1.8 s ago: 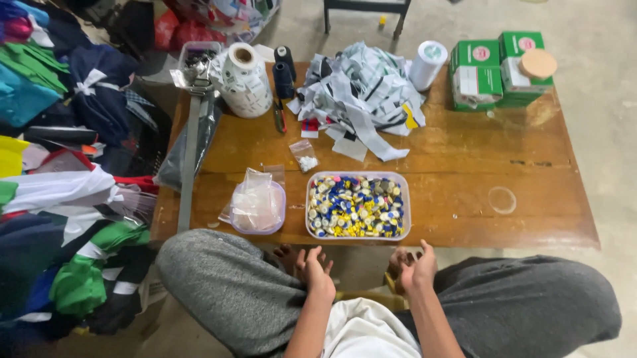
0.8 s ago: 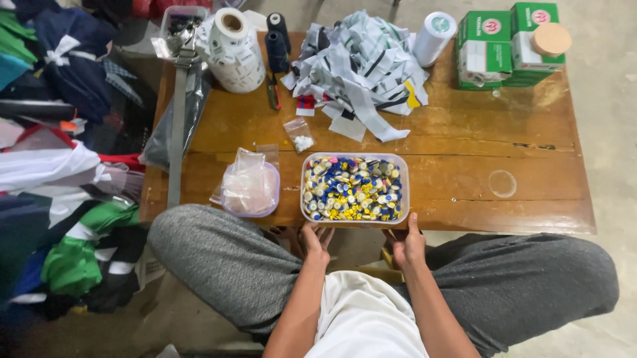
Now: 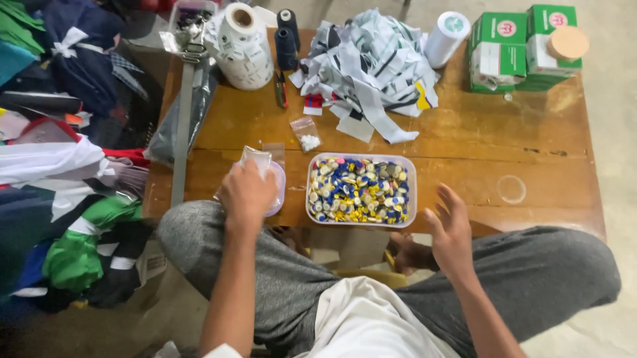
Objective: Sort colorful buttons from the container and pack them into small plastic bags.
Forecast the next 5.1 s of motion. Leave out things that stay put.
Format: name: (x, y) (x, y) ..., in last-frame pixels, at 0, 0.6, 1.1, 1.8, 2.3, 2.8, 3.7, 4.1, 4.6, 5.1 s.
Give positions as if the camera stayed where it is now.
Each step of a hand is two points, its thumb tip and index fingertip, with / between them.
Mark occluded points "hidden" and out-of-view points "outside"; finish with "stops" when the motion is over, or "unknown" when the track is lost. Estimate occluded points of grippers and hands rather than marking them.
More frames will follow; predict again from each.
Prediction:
small clear plastic zip bag: hidden (255, 154) (257, 161) (330, 166) (367, 186) (367, 187) (368, 195) (369, 192) (361, 179) (364, 194)
left hand: (270, 171)/(255, 171) (264, 164)/(249, 161) (269, 180)/(250, 169) (341, 176)/(340, 157) (370, 194)/(383, 169) (382, 198)/(372, 175) (371, 203)/(377, 183) (372, 204)/(377, 178) (364, 200)/(364, 161) (369, 202)/(376, 180)
right hand: (425, 210)/(444, 186) (383, 195)/(383, 176) (397, 185)/(394, 166) (386, 196)/(373, 180) (381, 192)/(378, 185) (380, 190)/(379, 188) (381, 195)/(367, 192) (383, 197)/(370, 181) (384, 196)/(373, 175) (377, 207)/(363, 184)

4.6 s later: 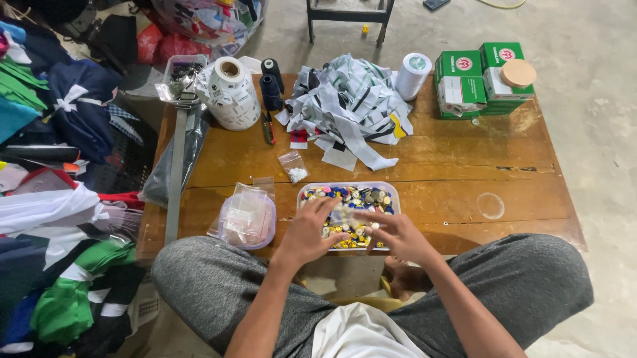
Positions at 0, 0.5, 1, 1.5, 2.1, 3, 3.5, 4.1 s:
small clear plastic zip bag: (341, 216) (346, 230) (336, 215) stops
left hand: (346, 236)/(343, 199) (352, 237)/(357, 216) (345, 223)/(344, 201) (350, 226)/(346, 200) (346, 222)/(343, 200) (345, 221)/(342, 200) (344, 222)/(343, 200) (347, 224)/(346, 204)
right hand: (363, 231)/(352, 212) (359, 242)/(344, 221) (383, 207)/(375, 194) (363, 223)/(356, 216) (367, 212)/(361, 199) (374, 210)/(366, 193) (368, 213)/(364, 203) (362, 213)/(358, 207)

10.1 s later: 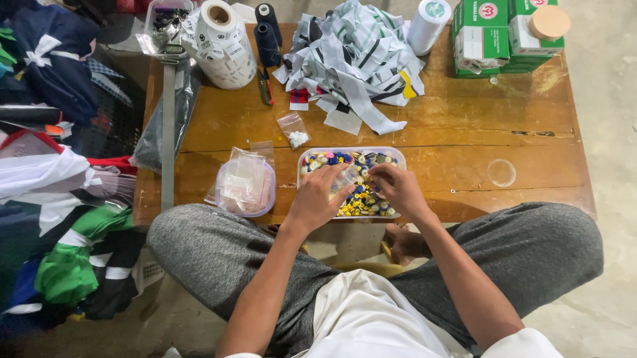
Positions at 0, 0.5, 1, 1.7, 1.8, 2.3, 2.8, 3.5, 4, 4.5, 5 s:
right hand: (377, 177)/(370, 171) (379, 176)/(371, 168) (378, 182)/(369, 169) (368, 180)/(365, 171) (366, 184)/(364, 175) (373, 171)/(368, 167) (364, 192)/(362, 185) (370, 177)/(367, 169) (376, 173)/(372, 167) (377, 176)/(379, 174) (369, 177)/(368, 170)

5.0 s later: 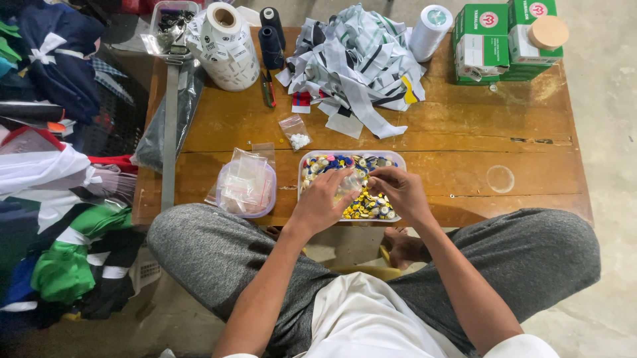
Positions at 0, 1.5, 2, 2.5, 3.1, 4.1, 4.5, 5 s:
right hand: (371, 180)/(369, 174) (375, 181)/(368, 178) (371, 184)/(367, 188) (359, 200)/(358, 195) (364, 192)/(363, 187) (379, 181)/(371, 173) (380, 182)/(372, 171) (372, 189)/(367, 181)

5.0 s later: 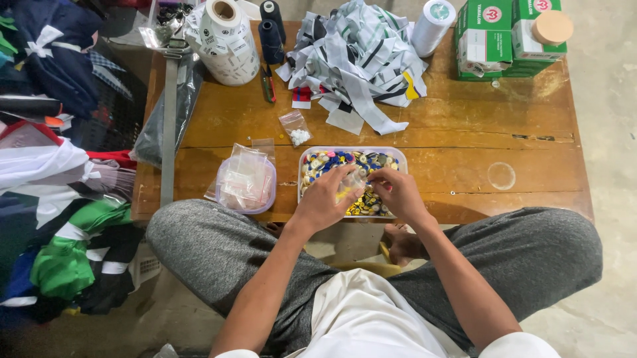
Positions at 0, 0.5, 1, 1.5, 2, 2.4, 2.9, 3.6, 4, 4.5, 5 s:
right hand: (373, 186)/(368, 177) (369, 184)/(369, 173) (366, 186)/(366, 178) (376, 176)/(371, 173) (354, 191)/(353, 177) (366, 192)/(360, 188) (374, 183)/(373, 169) (377, 178)/(370, 171) (370, 182)/(366, 173) (372, 181)/(364, 172) (372, 180)/(372, 171)

